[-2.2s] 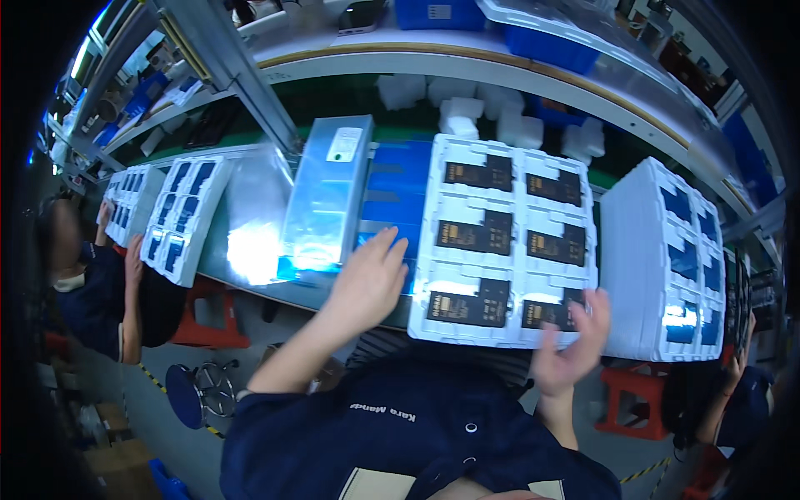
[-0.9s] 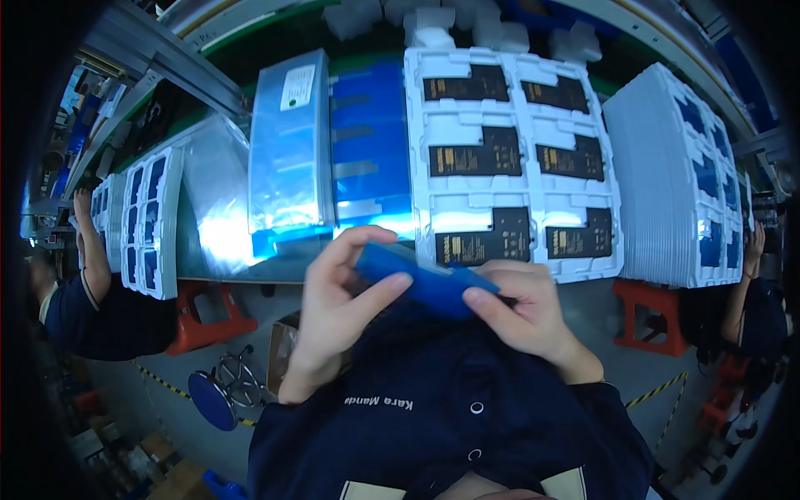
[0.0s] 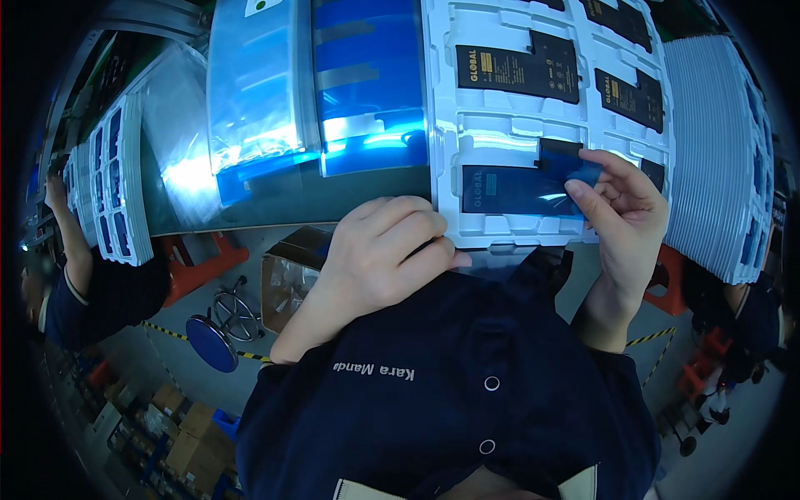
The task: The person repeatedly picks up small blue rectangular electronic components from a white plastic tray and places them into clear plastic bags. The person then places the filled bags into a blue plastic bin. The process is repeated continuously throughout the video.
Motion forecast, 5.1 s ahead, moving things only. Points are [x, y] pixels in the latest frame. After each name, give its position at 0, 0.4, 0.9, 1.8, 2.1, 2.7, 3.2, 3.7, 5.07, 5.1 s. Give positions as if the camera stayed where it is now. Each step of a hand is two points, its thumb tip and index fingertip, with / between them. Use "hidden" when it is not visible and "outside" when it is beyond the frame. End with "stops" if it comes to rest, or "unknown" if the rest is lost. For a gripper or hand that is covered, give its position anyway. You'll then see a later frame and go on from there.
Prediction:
clear film backing sheet: [481, 259] [483, 261] [488, 255] [583, 240] [586, 246] [590, 259] [591, 253] [586, 254] [505, 226] [501, 223]
blue protective film: [528, 189] [528, 188] [528, 187] [540, 162] stops
blue protective film: hidden hidden hidden [614, 243] [625, 243] [686, 263] [628, 198] [634, 198] [633, 183] [633, 183]
left hand: [452, 263]/[437, 248] [462, 265]/[434, 244] [462, 257]/[435, 241] [571, 249]/[594, 201] [591, 262]/[584, 242] [585, 276]/[572, 251] [567, 260]/[575, 239] [562, 262]/[566, 244] [490, 212]/[489, 166] [489, 207]/[486, 172]
right hand: [573, 186]/[583, 151] [572, 186]/[582, 155] [563, 188]/[586, 142] [626, 267]/[637, 229] [623, 259]/[629, 243] [705, 244]/[713, 228] [657, 206]/[664, 183] [654, 207]/[659, 185] [559, 214]/[550, 173] [555, 212]/[551, 171]

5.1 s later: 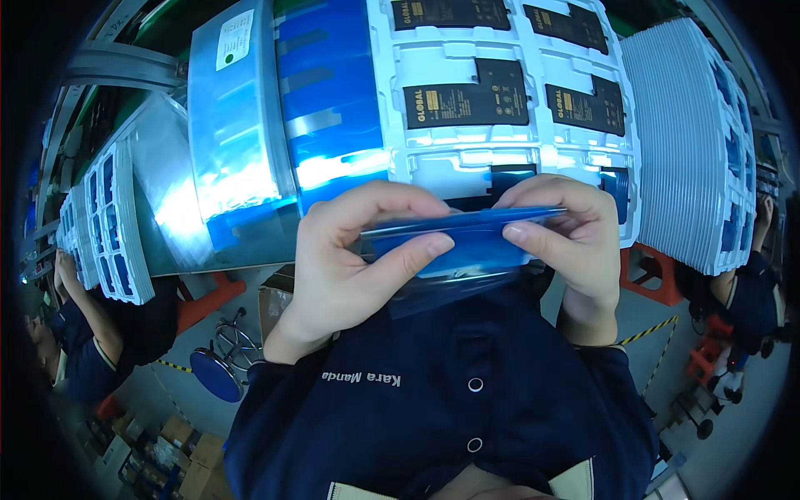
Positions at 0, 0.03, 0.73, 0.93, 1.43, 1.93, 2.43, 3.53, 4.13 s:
clear film backing sheet: [456, 256] [452, 254] [446, 206] [449, 202] [451, 205] [453, 210] [449, 227] [539, 240] [529, 214]
blue protective film: [481, 231] [477, 226] [510, 93] [484, 100] [481, 108] [470, 105] stops
blue protective film: hidden hidden hidden hidden hidden hidden hidden [546, 226] [595, 107]
left hand: [440, 245]/[434, 204] [438, 241]/[433, 210] [439, 218]/[394, 193] [431, 209]/[395, 175] [435, 215]/[401, 165] [437, 210]/[404, 161] [390, 231]/[398, 188] [546, 245]/[516, 231] [554, 203]/[516, 154]
right hand: [509, 238]/[499, 200] [506, 237]/[500, 197] [570, 82]/[567, 58] [537, 86]/[534, 55] [527, 92]/[522, 66] [522, 91]/[516, 66] [522, 260]/[505, 196] [605, 231]/[613, 210] [626, 112]/[634, 92]

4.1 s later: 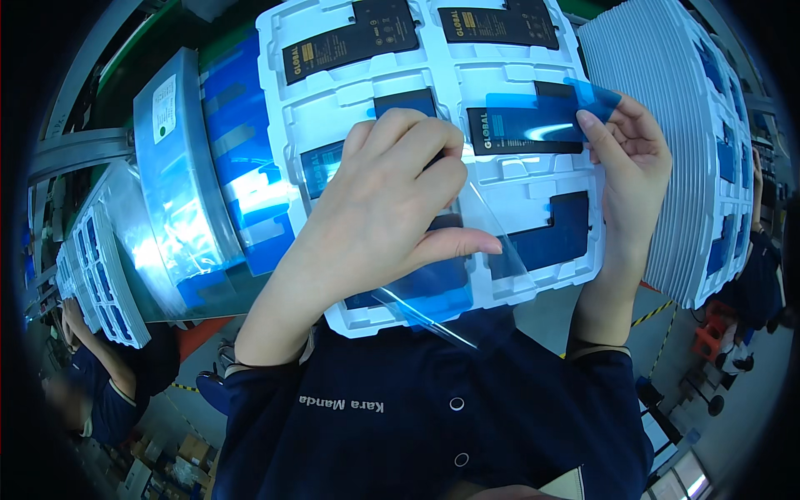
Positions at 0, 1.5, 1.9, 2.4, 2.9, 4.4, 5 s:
clear film backing sheet: [450, 275] [444, 268] [379, 310] [282, 312] [175, 239] [138, 239] [138, 239]
blue protective film: [550, 115] [518, 134] stops
blue protective film: hidden [448, 259] [337, 327] [317, 228] [346, 62] [354, 42] [341, 43]
left hand: [482, 256]/[432, 207] [440, 310]/[413, 231] [331, 317]/[304, 290] [213, 292]/[195, 251] [124, 213]/[126, 216] [337, 130]/[285, 74] [336, 128]/[309, 74]
right hand: [584, 121]/[595, 93] [512, 261]/[508, 230] [444, 293]/[432, 265] [396, 167]/[366, 125] [449, 61]/[432, 30] [414, 15]/[419, 3] [411, 20]/[419, 4]

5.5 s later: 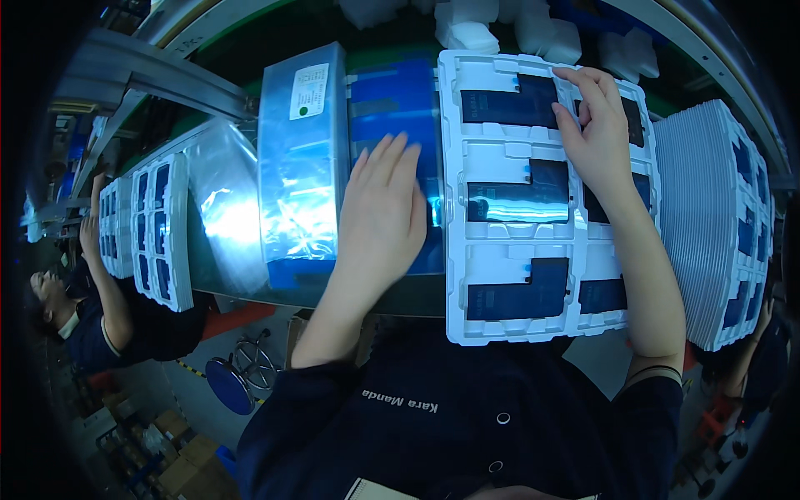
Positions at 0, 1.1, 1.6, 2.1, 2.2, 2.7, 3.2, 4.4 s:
clear film backing sheet: [390, 156] [466, 358] [554, 187] [480, 277] [463, 244] [476, 263] [485, 258] [475, 243]
blue protective film: hidden [491, 293] [573, 155] [647, 124] [659, 140] [655, 157] [642, 131] [600, 139]
left hand: [428, 193]/[412, 143] [494, 326]/[489, 269] [521, 178]/[477, 189] [454, 167]/[460, 185] [473, 140]/[468, 154] [478, 152]/[465, 164] [467, 162]/[458, 179] [426, 146]/[430, 173]
right hand: [556, 109]/[556, 76] [521, 309]/[520, 279] [609, 177]/[599, 175] [685, 147]/[676, 147] [687, 152]/[681, 152] [678, 173]/[670, 173] [663, 148]/[662, 136] [635, 143]/[639, 130]

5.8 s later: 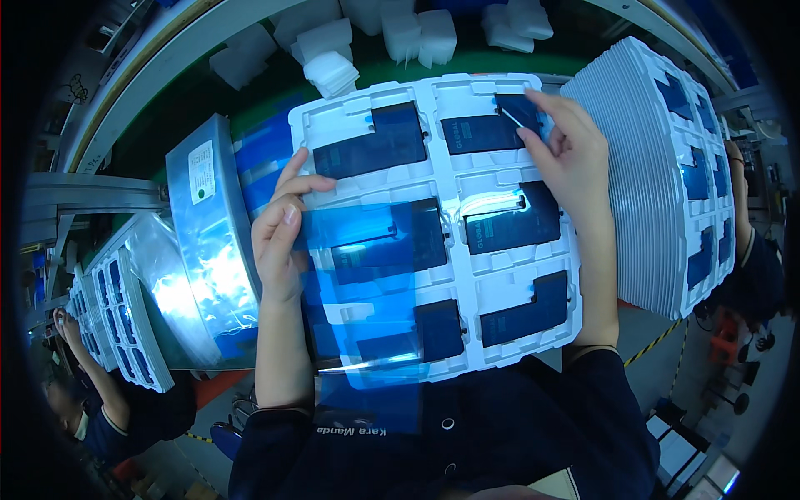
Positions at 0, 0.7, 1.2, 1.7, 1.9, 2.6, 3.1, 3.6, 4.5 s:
white plastic battery tray: [450, 225] [452, 229] [462, 224] [466, 218] [470, 210] [523, 238] [675, 262] [703, 197] [673, 147]
clear film backing sheet: [365, 294] [405, 288] [414, 287] [419, 293] [420, 301] [451, 372] [643, 337] [683, 274] [505, 460]
left hand: [298, 209]/[313, 229] [333, 198]/[346, 220] [341, 193]/[356, 211] [366, 195]/[371, 188] [378, 191]/[379, 182] [363, 238]/[389, 221] [685, 233]/[663, 234] [703, 185]/[685, 183] [483, 443]/[487, 432]
right hand: [531, 132]/[540, 95] [580, 264]/[577, 234] [590, 256]/[581, 228] [593, 247]/[587, 224] [601, 239]/[591, 222] [653, 301]/[663, 253] [715, 344]/[711, 314] [715, 291]/[720, 295] [715, 237]/[727, 239]

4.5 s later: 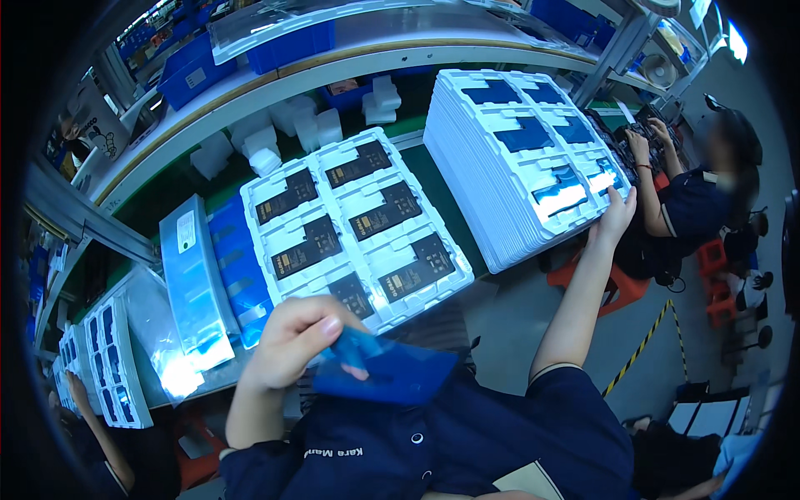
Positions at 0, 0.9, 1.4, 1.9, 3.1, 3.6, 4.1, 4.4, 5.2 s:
white plastic battery tray: [544, 144] [524, 138] stops
clear film backing sheet: [381, 366] [325, 345] [329, 364] [339, 371] [339, 367] [326, 360] [375, 336] [372, 323] [415, 331]
blue protective film: hidden hidden [325, 354] [347, 314] [334, 315] [340, 291] stops
blue protective film: hidden hidden hidden hidden hidden hidden [371, 321] [385, 313] [423, 275]
left hand: [337, 321]/[359, 340] [322, 352]/[309, 326] [331, 375]/[309, 378] [329, 388]/[308, 373] [333, 378]/[310, 367] [313, 378]/[307, 368] [362, 339]/[349, 301] [373, 333]/[361, 309] [397, 343]/[394, 328]
right hand: [609, 187]/[629, 185] [366, 326]/[346, 314] [360, 343]/[353, 335] [368, 301]/[365, 282] [360, 305]/[361, 289] [365, 343]/[347, 291] [419, 293]/[392, 279] [412, 319]/[405, 305] [448, 259]/[447, 236]

